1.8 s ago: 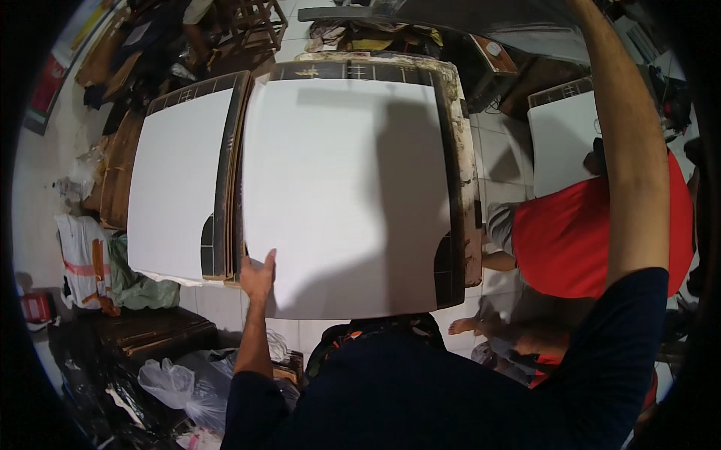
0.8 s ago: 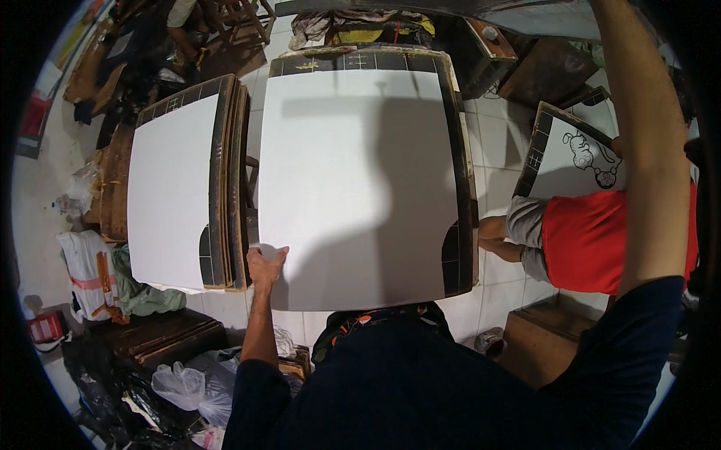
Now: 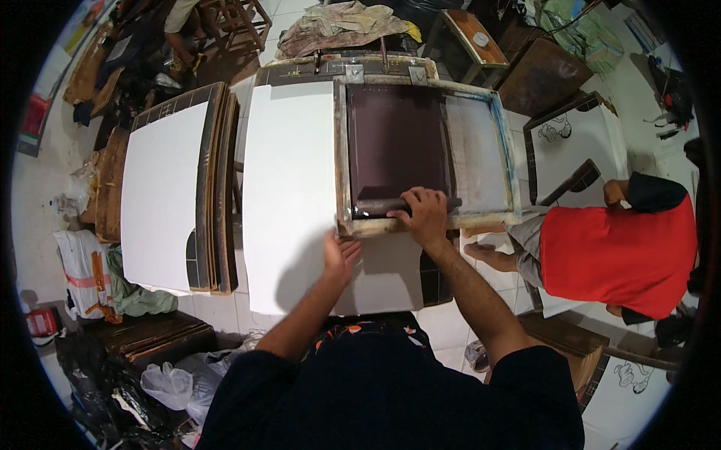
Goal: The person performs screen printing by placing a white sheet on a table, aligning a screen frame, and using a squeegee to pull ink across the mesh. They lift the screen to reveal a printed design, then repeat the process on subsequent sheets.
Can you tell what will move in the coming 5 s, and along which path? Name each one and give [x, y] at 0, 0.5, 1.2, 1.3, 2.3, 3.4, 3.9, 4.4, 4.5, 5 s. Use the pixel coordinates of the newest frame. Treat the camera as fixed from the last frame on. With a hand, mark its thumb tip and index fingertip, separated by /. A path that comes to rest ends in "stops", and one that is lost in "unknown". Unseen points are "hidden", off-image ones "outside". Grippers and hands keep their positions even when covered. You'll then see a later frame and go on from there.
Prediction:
wooden screen printing frame: [426, 152] [420, 153] [420, 153] [420, 153] [424, 153] [423, 150] [460, 65] [501, 32] [499, 29] [498, 26]
squeegee: [406, 207] [398, 98] [395, 93] [394, 96] [407, 192] [407, 222] [470, 42] hidden hidden hidden
left hand: [331, 225]/[346, 232] [359, 254]/[331, 217] [360, 256]/[331, 220] [360, 256]/[332, 220] [354, 242]/[328, 207] [352, 241]/[332, 206] [267, 134]/[244, 109] [214, 266]/[204, 255] [213, 266]/[204, 254] [208, 273]/[204, 239]
right hand: [392, 213]/[404, 197] [394, 102]/[395, 92] [393, 101]/[391, 86] [395, 111]/[392, 96] [410, 201]/[407, 186] [413, 233]/[408, 214] [444, 40]/[497, 49] outside outside outside

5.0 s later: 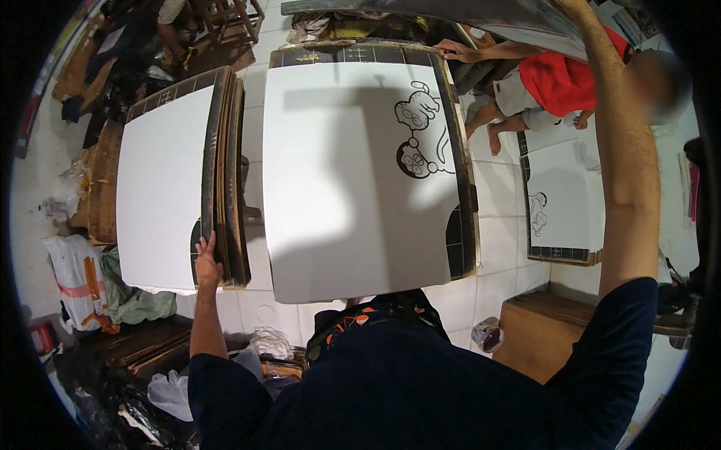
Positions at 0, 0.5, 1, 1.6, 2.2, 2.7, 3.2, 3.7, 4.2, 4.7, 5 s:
wooden screen printing frame: [513, 20] [477, 5] [471, 9] [491, 11] [517, 18] [493, 8] [444, 133] [434, 141] stops
squeegee: hidden outside outside hidden hidden hidden [435, 181] [419, 87] [424, 144] [421, 81] [426, 109]
white sheet with dark border: [169, 180] [167, 183] [231, 193] [318, 192] [369, 174] [354, 160] stops
left hand: [217, 268]/[211, 230] [216, 245]/[215, 204] [343, 235]/[341, 206] [247, 276]/[230, 288] [289, 251]/[253, 256] [290, 221]/[255, 222] [351, 194]/[373, 198] [386, 232]/[355, 197] [379, 231]/[351, 198] [372, 236]/[345, 201] [371, 231]/[348, 196]
right hand: outside outside outside outside outside outside [422, 188]/[433, 173] [411, 89]/[415, 79] [423, 142]/[418, 136] [418, 84]/[415, 77] [424, 110]/[425, 99]

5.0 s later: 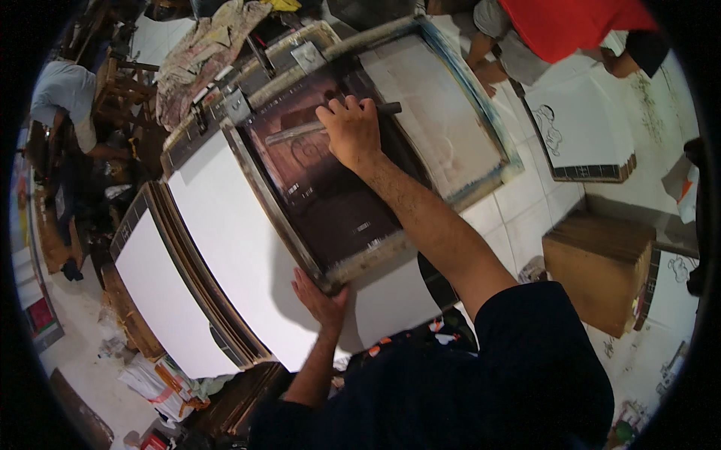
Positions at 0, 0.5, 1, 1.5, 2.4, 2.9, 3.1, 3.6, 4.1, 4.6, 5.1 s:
wooden screen printing frame: [372, 146] [372, 146] [372, 146] [372, 146] [372, 146] [367, 143] [366, 141] [362, 149] [358, 144] outside outside
squeegee: [332, 124] [366, 196] [354, 180] [326, 138] [381, 233] [369, 213] [368, 211] [294, 89] [375, 248] hidden hidden
left hand: [345, 281]/[301, 269] [346, 270]/[301, 258] [356, 275]/[308, 260] [360, 280]/[311, 268] [350, 269]/[305, 258] [347, 271]/[298, 259] [345, 275]/[298, 261] [344, 284]/[300, 267] [342, 287]/[272, 268] [232, 318]/[218, 315] [247, 339]/[224, 314]
right hand: [332, 125]/[323, 114] [367, 195]/[359, 189] [365, 191]/[348, 178] [335, 142]/[317, 130] [392, 245]/[375, 231] [377, 218]/[359, 205] [374, 211]/[358, 199] [301, 100]/[289, 86] [382, 259]/[380, 240] unknown

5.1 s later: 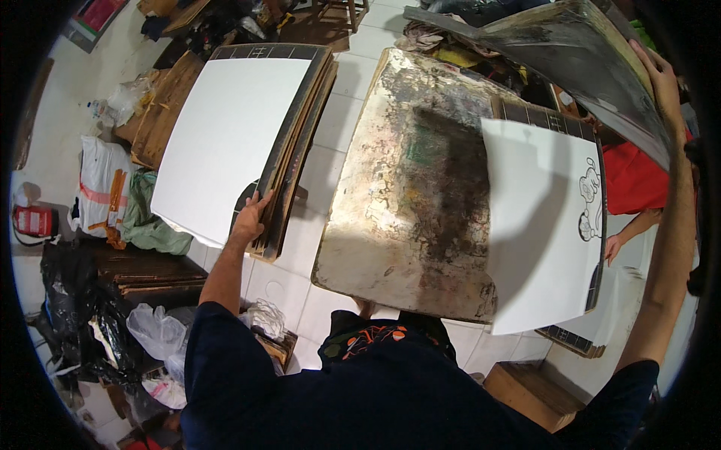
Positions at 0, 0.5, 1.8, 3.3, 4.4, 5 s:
wooden screen printing frame: [580, 70] [589, 79] [609, 105] [502, 190] stops
squeegee: [625, 32] hidden hidden [498, 152] [479, 246] [481, 240]
white sheet with dark border: [234, 144] [338, 172] [422, 196] [408, 192] stops
left hand: [260, 229]/[271, 191] [437, 252]/[442, 221] [325, 243]/[296, 235] [428, 263]/[418, 218] [428, 260]/[417, 220] [423, 244]/[416, 207]
right hand: [637, 49]/[636, 42] [625, 54]/[635, 67] [620, 9]/[635, 39] [494, 157]/[499, 145] [476, 252]/[480, 235] [480, 247]/[484, 233]

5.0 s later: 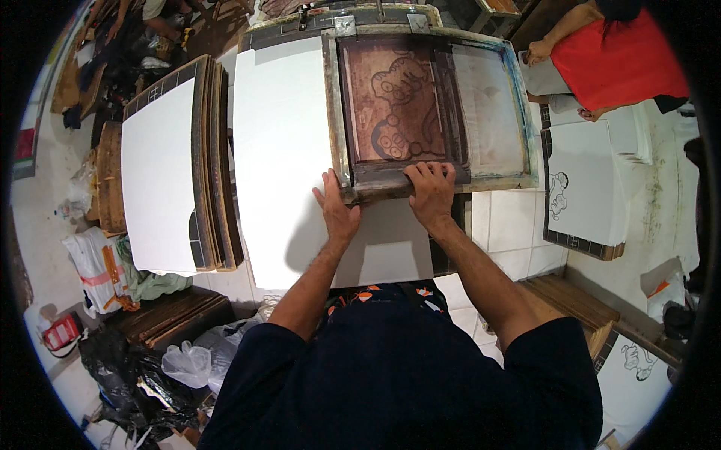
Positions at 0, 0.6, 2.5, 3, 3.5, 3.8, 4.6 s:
wooden screen printing frame: [428, 110] [428, 109] hidden outside outside outside [467, 46]
squeegee: [410, 179] [415, 152] hidden hidden hidden hidden hidden
white sheet with dark border: [163, 171] [163, 171] [170, 184] [259, 176] [327, 167] [348, 158] [352, 151]
left hand: [356, 201]/[328, 170] [357, 210]/[327, 174] [213, 242]/[204, 212] [389, 231]/[383, 200] [249, 247]/[229, 246] [267, 241]/[246, 242] [267, 233]/[243, 230]
right hand: [414, 186]/[409, 171] [413, 153]/[411, 137] unknown

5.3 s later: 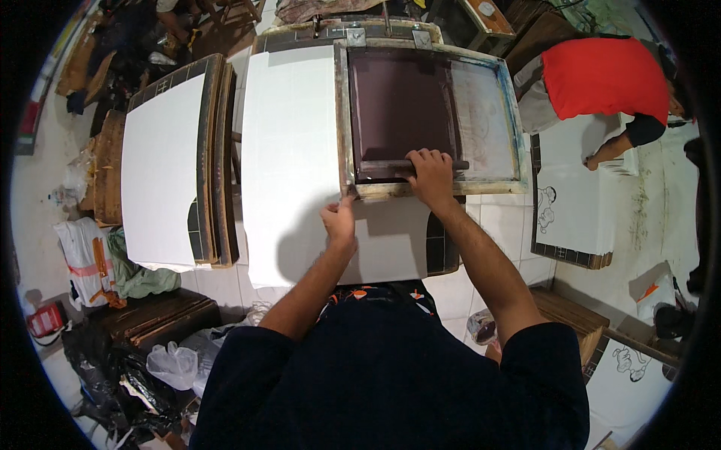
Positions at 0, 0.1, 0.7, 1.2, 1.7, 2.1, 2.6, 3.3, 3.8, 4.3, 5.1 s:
wooden screen printing frame: [428, 115] [428, 117] [427, 121] [427, 121] [427, 121] [427, 121] [432, 119] [430, 118] [460, 78] [529, 2] outside
squeegee: [412, 166] [413, 159] [403, 71] [404, 70] [412, 144] [415, 177] [420, 166] [417, 117] [452, 117] hidden hidden
left hand: [347, 190]/[336, 193] [363, 202]/[324, 179] [369, 220]/[336, 182] [369, 225]/[336, 185] [369, 214]/[339, 177] [361, 204]/[336, 169] [361, 206]/[335, 171] [358, 212]/[336, 177] [381, 145]/[316, 91] [218, 227]/[208, 220] [251, 195]/[252, 161]
right hand: [404, 170]/[409, 155] [410, 167]/[410, 151] [400, 79]/[400, 67] [406, 70]/[400, 61] [415, 160]/[410, 139] [417, 190]/[412, 170] [420, 172]/[416, 156] [423, 124]/[417, 107] [443, 113]/[478, 89] outside outside

